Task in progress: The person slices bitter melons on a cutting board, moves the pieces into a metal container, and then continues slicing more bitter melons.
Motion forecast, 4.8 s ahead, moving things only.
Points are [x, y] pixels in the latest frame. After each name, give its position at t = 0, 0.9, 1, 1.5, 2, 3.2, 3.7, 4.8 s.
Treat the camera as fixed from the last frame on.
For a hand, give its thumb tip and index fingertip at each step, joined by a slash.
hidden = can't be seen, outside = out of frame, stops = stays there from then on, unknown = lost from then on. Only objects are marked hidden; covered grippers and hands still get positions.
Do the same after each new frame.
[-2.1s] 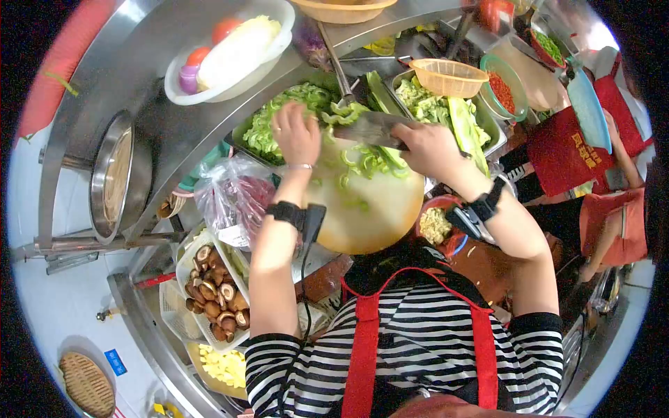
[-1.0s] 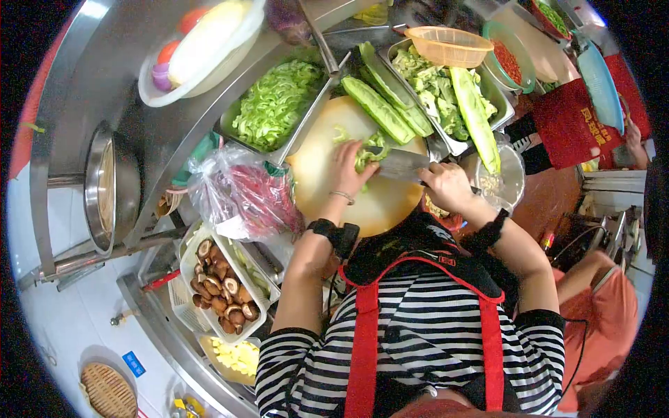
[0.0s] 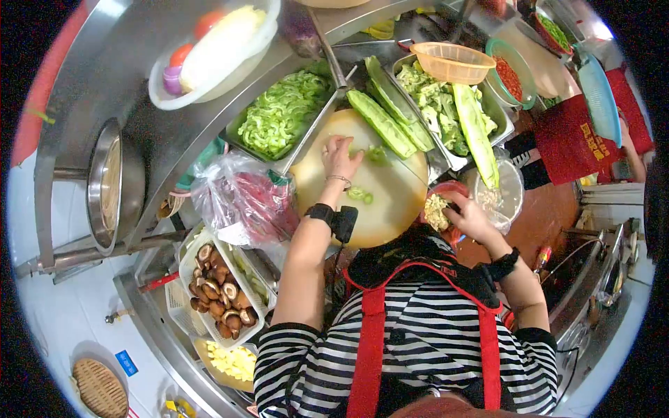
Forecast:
steel cleaver: [369, 152] [393, 186] [385, 183] [411, 121] [449, 131] [504, 121] [482, 121] [486, 128]
bitter melon half: [380, 123] [380, 123] [380, 123] [380, 123] [380, 123] [373, 113] [339, 176] [352, 216]
bitter melon half: [389, 89] [389, 89] [389, 89] [389, 89] [389, 89] [389, 89] [397, 118] [387, 162]
bitter melon half: [412, 127] [412, 127] [412, 127] [412, 127] [412, 127] [410, 129] [391, 173] [394, 180]
left hand: [358, 154]/[353, 140] [388, 179]/[372, 163] [383, 176]/[367, 162] [329, 145]/[330, 134] [326, 145]/[320, 129] [401, 144]/[414, 137] [381, 201]/[390, 191] [378, 186]/[397, 157]
right hand: [445, 211]/[444, 197] [418, 208]/[418, 212] [411, 209]/[411, 213] [445, 166]/[444, 166] [477, 176]/[473, 174] [515, 174]/[513, 172] [501, 174]/[497, 170] [503, 182]/[501, 180]

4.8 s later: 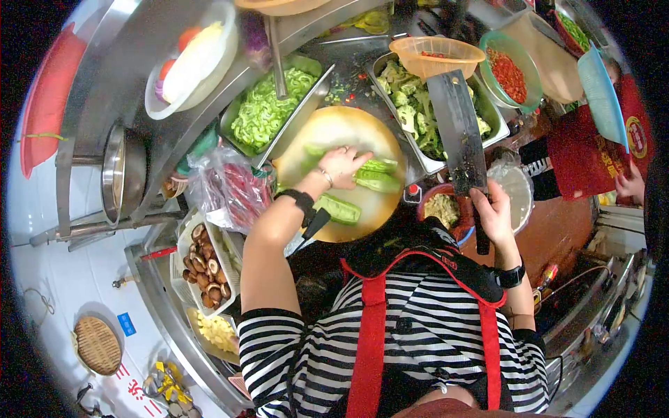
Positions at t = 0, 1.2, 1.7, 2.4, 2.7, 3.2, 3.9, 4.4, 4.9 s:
steel cleaver: [457, 131] [391, 151] [385, 156] [376, 145] [379, 149] [384, 155] [380, 171] [369, 174] [366, 172]
bitter melon half: [332, 207] [332, 207] [334, 196] [332, 195] [331, 194] [329, 193] [324, 191] [326, 202] [322, 199]
bitter melon half: [353, 162] [314, 155] [317, 159] [317, 159] [317, 159] [317, 159] hidden hidden hidden
bitter melon half: [366, 180] [366, 180] [366, 180] [366, 180] [366, 180] [366, 180] [329, 180] [330, 193] [327, 191]
long bitter melon half: [453, 135] [453, 135] [453, 135] [453, 135] [459, 138] [290, 136] [305, 155] stops
left hand: [350, 184]/[371, 156] [322, 168]/[311, 140] [336, 202]/[329, 186] [438, 148]/[456, 142] [467, 163]/[484, 164] [274, 138]/[280, 104] [344, 199]/[339, 176] [347, 199]/[347, 183] [343, 196]/[342, 185]
right hand: [471, 193]/[471, 191] [418, 190]/[421, 184] [407, 194]/[413, 188] [411, 194]/[410, 184] [410, 196]/[410, 189] [409, 192]/[413, 183] [413, 199]/[417, 193] [403, 202]/[408, 196] [405, 200]/[406, 191]

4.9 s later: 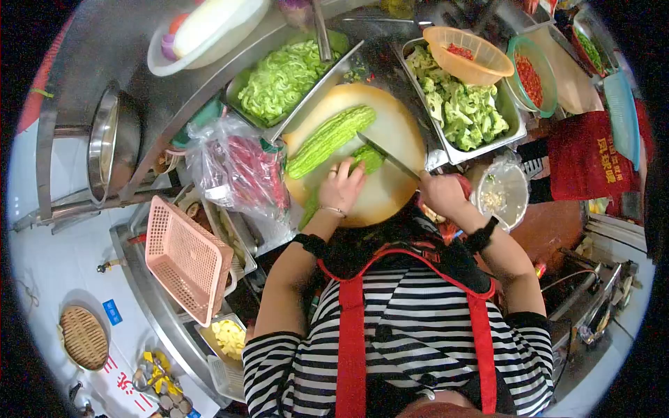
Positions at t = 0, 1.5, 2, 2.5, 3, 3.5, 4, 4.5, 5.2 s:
steel cleaver: [388, 156] [381, 152] [382, 149] [385, 149] [377, 150] [371, 147] stops
bitter melon half: [343, 172] [341, 173] [330, 180] stops
right hand: [426, 188]/[427, 179] [414, 179]/[418, 172] [415, 181]/[415, 163] [417, 180]/[420, 166] [410, 181]/[415, 174] [406, 176]/[409, 170] [415, 177]/[411, 165] [404, 179]/[406, 172] [400, 180]/[405, 172]

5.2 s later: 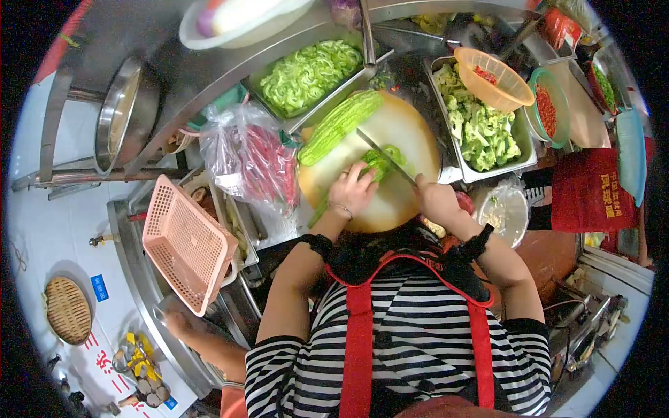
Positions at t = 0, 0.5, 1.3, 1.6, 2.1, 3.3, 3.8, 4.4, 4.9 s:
steel cleaver: [386, 156] [380, 159] [391, 179] [371, 157] [374, 158] [372, 157] [392, 173] [387, 169] [387, 158]
bitter melon half: [349, 181] [347, 181] hidden hidden hidden hidden hidden [376, 123] [316, 179]
left hand: [375, 185]/[374, 172] [374, 187]/[371, 176] [395, 160]/[394, 155] [400, 173]/[400, 167] [407, 169]/[411, 164] [401, 174]/[396, 165] [397, 153]/[401, 153] [408, 131]/[408, 126] [323, 180]/[316, 155]
right hand: [414, 191]/[419, 184] [413, 196]/[415, 190] [409, 198]/[410, 192] [406, 198]/[408, 194] [406, 198]/[409, 194] [406, 197]/[409, 195] [409, 199]/[411, 195] [409, 196]/[410, 192] [415, 193]/[416, 186]

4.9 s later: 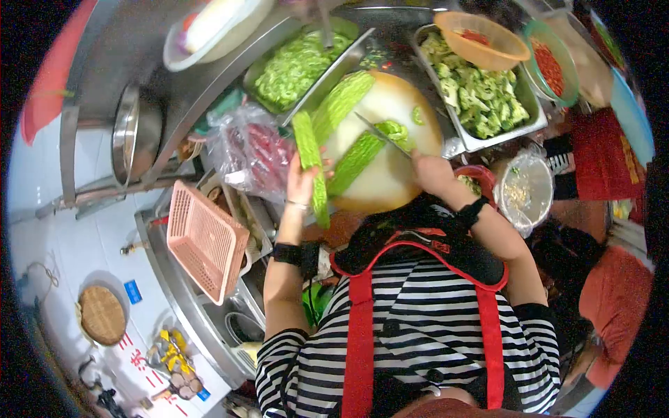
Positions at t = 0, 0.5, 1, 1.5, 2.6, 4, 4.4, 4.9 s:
bitter melon half: [354, 163] [354, 163] [332, 161] [324, 168] [352, 167] [348, 168] stops
bitter melon half: [311, 165] [320, 168] [320, 166] [311, 173] [347, 161] stops
left hand: [317, 166]/[310, 143] [333, 171]/[329, 150] [325, 161]/[335, 150] [321, 173]/[320, 145] [368, 164]/[357, 145] [367, 162]/[351, 147] stops

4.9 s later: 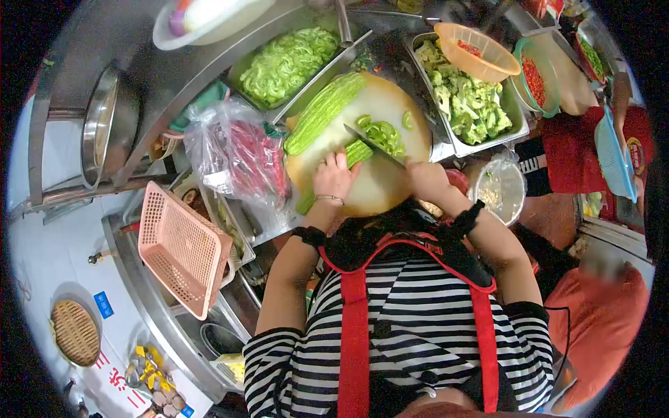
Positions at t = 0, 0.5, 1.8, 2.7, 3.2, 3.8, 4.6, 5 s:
left hand: [358, 165]/[340, 151] [358, 166]/[339, 151] [344, 172]/[341, 164] [342, 181]/[347, 157] [347, 173]/[347, 156] [347, 175]/[345, 161] stops
right hand: [410, 174]/[412, 169] [403, 176]/[408, 171] [402, 177]/[403, 168] [409, 174]/[410, 167] [399, 175]/[403, 168] stops

